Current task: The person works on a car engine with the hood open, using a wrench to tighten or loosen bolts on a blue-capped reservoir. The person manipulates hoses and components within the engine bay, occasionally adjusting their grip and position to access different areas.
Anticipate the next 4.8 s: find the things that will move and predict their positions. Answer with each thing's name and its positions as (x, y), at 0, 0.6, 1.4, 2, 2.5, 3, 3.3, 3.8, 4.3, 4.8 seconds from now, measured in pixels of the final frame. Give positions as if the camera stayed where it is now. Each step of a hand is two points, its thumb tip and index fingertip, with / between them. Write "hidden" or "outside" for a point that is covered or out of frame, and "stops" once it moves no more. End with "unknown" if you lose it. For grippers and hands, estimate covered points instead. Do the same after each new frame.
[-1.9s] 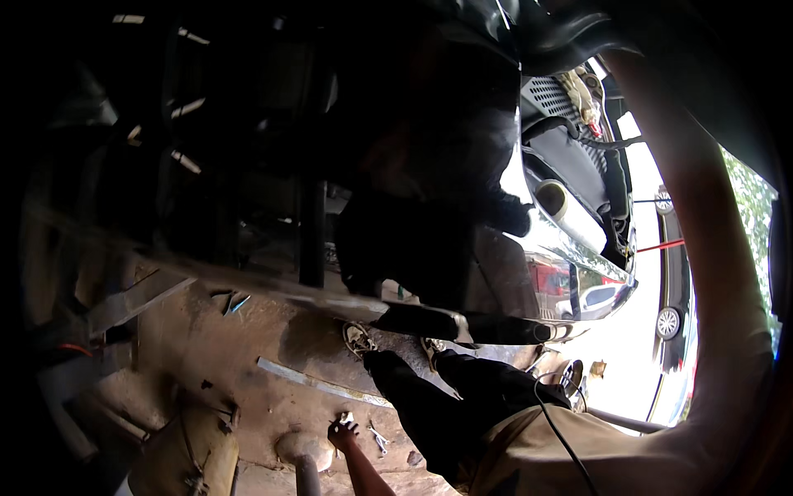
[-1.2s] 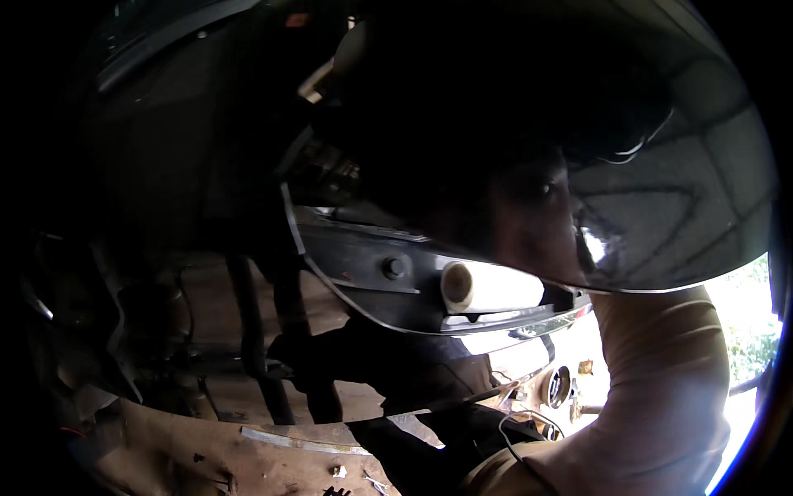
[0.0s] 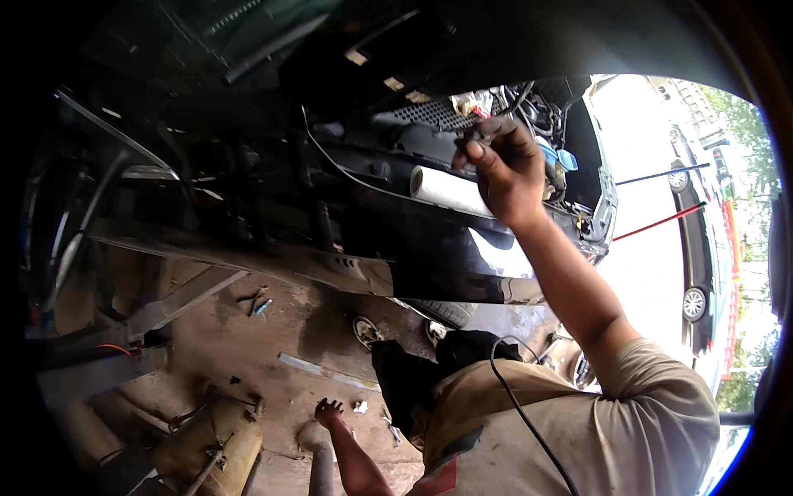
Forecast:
small dark bolt: (468, 139) hidden hidden hidden hidden hidden hidden (626, 267) hidden hidden
left hand: (320, 404)/(322, 397) (319, 406)/(322, 400) (324, 412)/(324, 406) (313, 401)/(316, 402) (399, 400)/(377, 401) (671, 324)/(683, 301) (718, 332)/(729, 311) (727, 286)/(733, 270) (591, 214)/(591, 202) (549, 192)/(537, 190)
right hand: (469, 149)/(471, 129) (427, 56)/(424, 38) (412, 58)/(417, 41) (503, 285)/(500, 286) (596, 335)/(591, 337) (623, 310)/(616, 311) (628, 301)/(621, 304) (631, 263)/(623, 267) (604, 237)/(599, 244) (555, 171)/(547, 150)

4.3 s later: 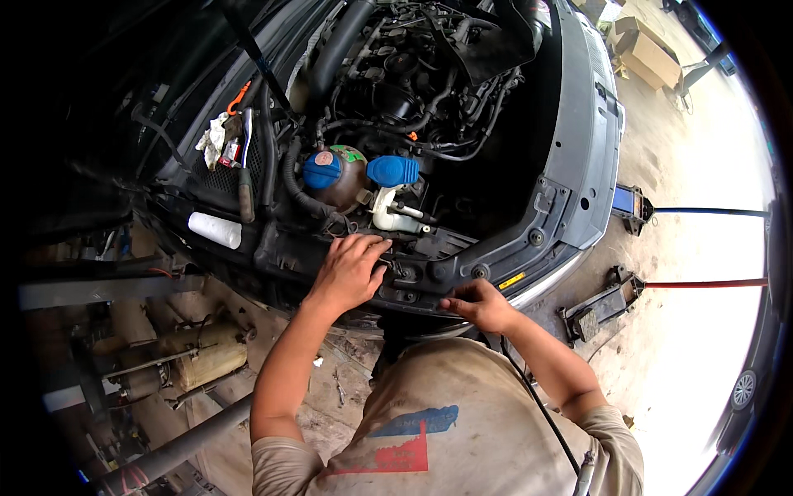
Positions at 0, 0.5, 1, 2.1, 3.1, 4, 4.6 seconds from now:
washer fluid filler neck with blue cap: (392, 175) (386, 173) (380, 175) (383, 174) (383, 172) (370, 169) (377, 174)
left hand: (381, 260)/(389, 242) (372, 215)/(357, 212) (371, 213)/(362, 216) (357, 208)/(364, 194) (369, 213)/(368, 192) (358, 213)/(356, 194) (360, 216)/(359, 197)
right hand: (442, 299)/(448, 306) (393, 186)/(405, 155) (386, 182)/(402, 171) (388, 180)/(407, 166) (387, 175)/(410, 154) (381, 172)/(394, 163) (381, 175)/(404, 167)

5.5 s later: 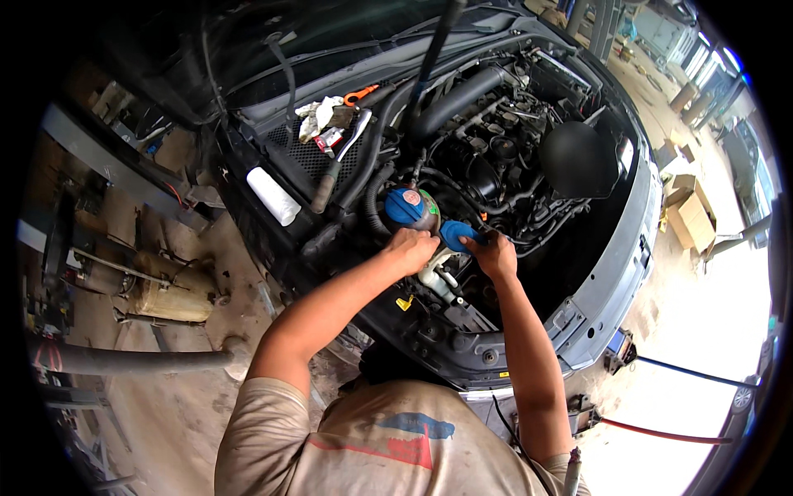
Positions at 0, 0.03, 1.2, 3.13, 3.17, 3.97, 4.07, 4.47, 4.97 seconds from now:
left hand: (425, 262)/(429, 246) (425, 263)/(429, 247) (440, 314)/(463, 322) (412, 241)/(400, 216) (411, 242)/(399, 217) (421, 231)/(407, 209) stops
right hand: (462, 240)/(485, 236) (466, 239)/(489, 237) (430, 337)/(435, 313) (409, 190)/(400, 184) (408, 191)/(399, 184) (407, 185)/(403, 185) (416, 185)/(410, 187) (427, 188)/(420, 193) (427, 188)/(421, 191)

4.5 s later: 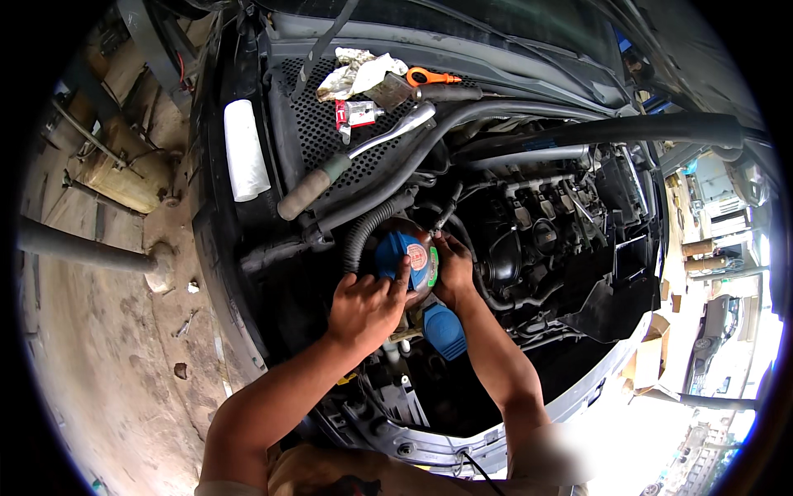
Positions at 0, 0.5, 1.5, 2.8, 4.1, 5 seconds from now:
round coolant reservoir with blue cap: (406, 260) (409, 261) (388, 268) (372, 277) hidden (415, 267)
left hand: (406, 293)/(405, 261) (409, 292)/(406, 261) (410, 288)/(415, 261) (429, 294)/(423, 295) (415, 264)/(408, 263) (397, 282)/(404, 254)
right hand: (437, 232)/(425, 231) (437, 231)/(428, 229) (416, 210)/(426, 202) (373, 238)/(403, 231) (440, 412)/(436, 409) (420, 208)/(424, 200)

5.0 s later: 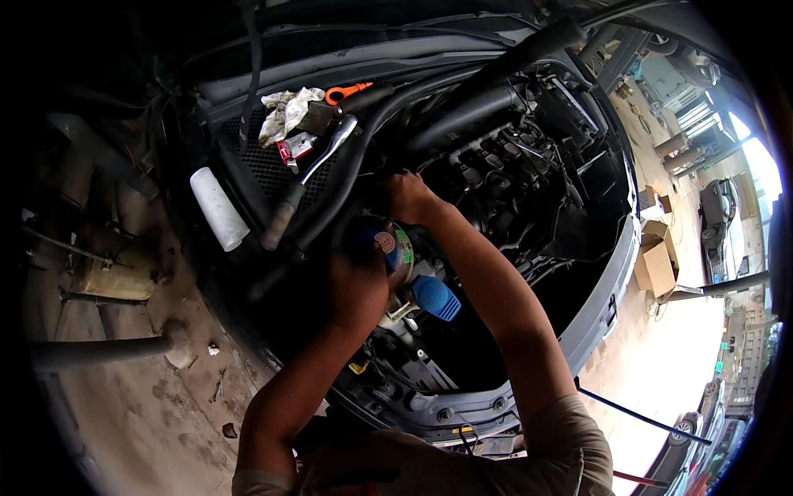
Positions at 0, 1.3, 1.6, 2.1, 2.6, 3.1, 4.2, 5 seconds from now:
left hand: (379, 269)/(375, 244) (394, 269)/(388, 242) (393, 268)/(389, 240) (392, 266)/(385, 238) (395, 270)/(387, 242) stops
right hand: (379, 203)/(381, 195) (403, 217)/(399, 204) (403, 209)/(392, 196) (400, 208)/(392, 195) (393, 206)/(383, 188) (386, 209)/(383, 190) stops

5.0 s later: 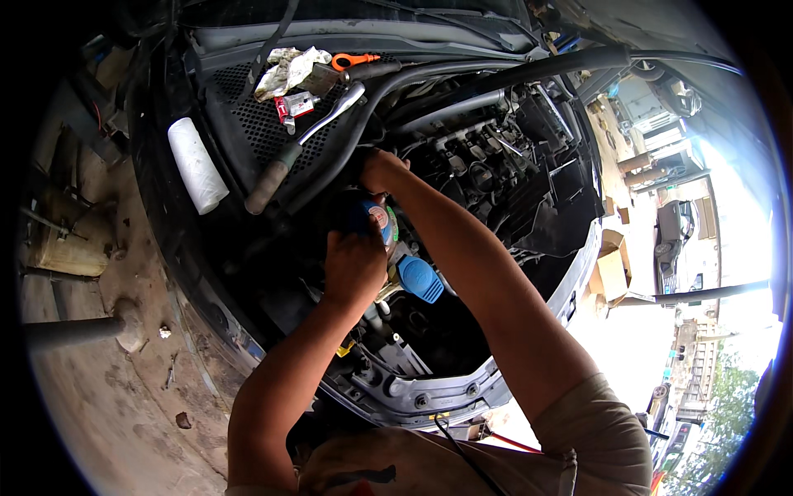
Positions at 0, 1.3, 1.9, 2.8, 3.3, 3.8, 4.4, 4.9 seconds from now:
left hand: (374, 252)/(372, 219) (388, 250)/(377, 224) (387, 246)/(380, 232) (395, 251)/(392, 252) (377, 244)/(374, 216) stops
right hand: (368, 182)/(366, 171) (370, 188)/(369, 171) (376, 177)/(379, 156) (374, 173)/(386, 163) (361, 173)/(370, 165) stops

